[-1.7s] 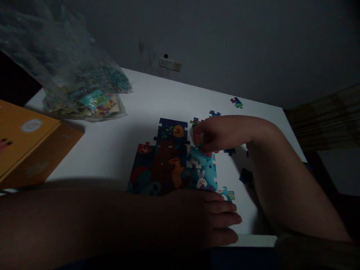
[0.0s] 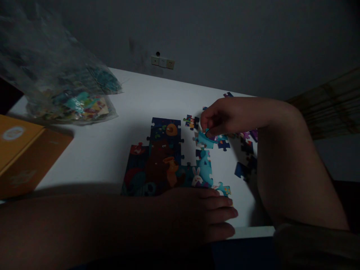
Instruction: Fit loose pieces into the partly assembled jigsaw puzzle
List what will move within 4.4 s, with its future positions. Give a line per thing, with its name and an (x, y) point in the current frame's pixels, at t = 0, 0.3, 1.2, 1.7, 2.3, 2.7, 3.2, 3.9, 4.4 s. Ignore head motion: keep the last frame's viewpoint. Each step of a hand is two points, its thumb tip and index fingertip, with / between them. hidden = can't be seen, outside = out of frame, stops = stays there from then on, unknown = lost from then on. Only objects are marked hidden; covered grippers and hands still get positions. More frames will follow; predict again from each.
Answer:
light blue puzzle piece: (205, 140) (206, 141) (218, 143) (222, 180) stops
left hand: (215, 242)/(230, 232) (217, 240)/(230, 232) (214, 241)/(232, 232) (208, 239)/(230, 230) (206, 241)/(230, 232) (207, 241)/(231, 232) (208, 243)/(231, 232) (209, 237)/(235, 231) (209, 239)/(235, 232)
right hand: (206, 139)/(208, 136) (207, 137)/(203, 135) (217, 138)/(210, 138) (223, 173)/(216, 169) (223, 170)/(218, 168) (221, 170)/(223, 160) (253, 118)/(248, 130) (253, 128)/(252, 135) (253, 130)/(251, 135)

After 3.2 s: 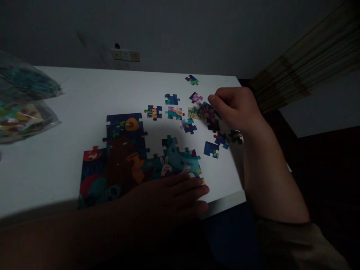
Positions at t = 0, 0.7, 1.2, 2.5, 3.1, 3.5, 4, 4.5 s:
right hand: (207, 97)/(209, 110) (215, 108)/(218, 114) (216, 110)/(217, 115) (209, 131)/(207, 122) (214, 122)/(208, 121) (214, 123)/(208, 128) (188, 115)/(182, 109) (177, 121)/(167, 114)

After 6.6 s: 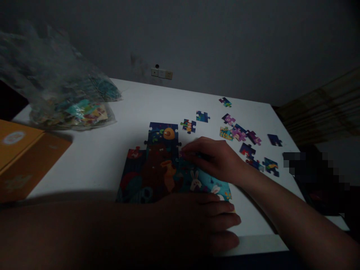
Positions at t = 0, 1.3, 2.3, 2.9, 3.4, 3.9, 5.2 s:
teal and pink puzzle piece: (186, 156) (196, 148) (199, 150) (213, 158) (215, 163) stops
left hand: (213, 252)/(232, 241) (213, 256)/(231, 243) (213, 255)/(232, 243) (207, 258)/(234, 242) (208, 258)/(233, 241) (211, 257)/(233, 241) (215, 254)/(235, 239)
right hand: (189, 158)/(182, 155) (200, 146)/(191, 139) (204, 143)/(199, 143) (212, 149)/(204, 147) (211, 154)/(206, 154) (211, 156)/(206, 152) (225, 153)/(216, 142)

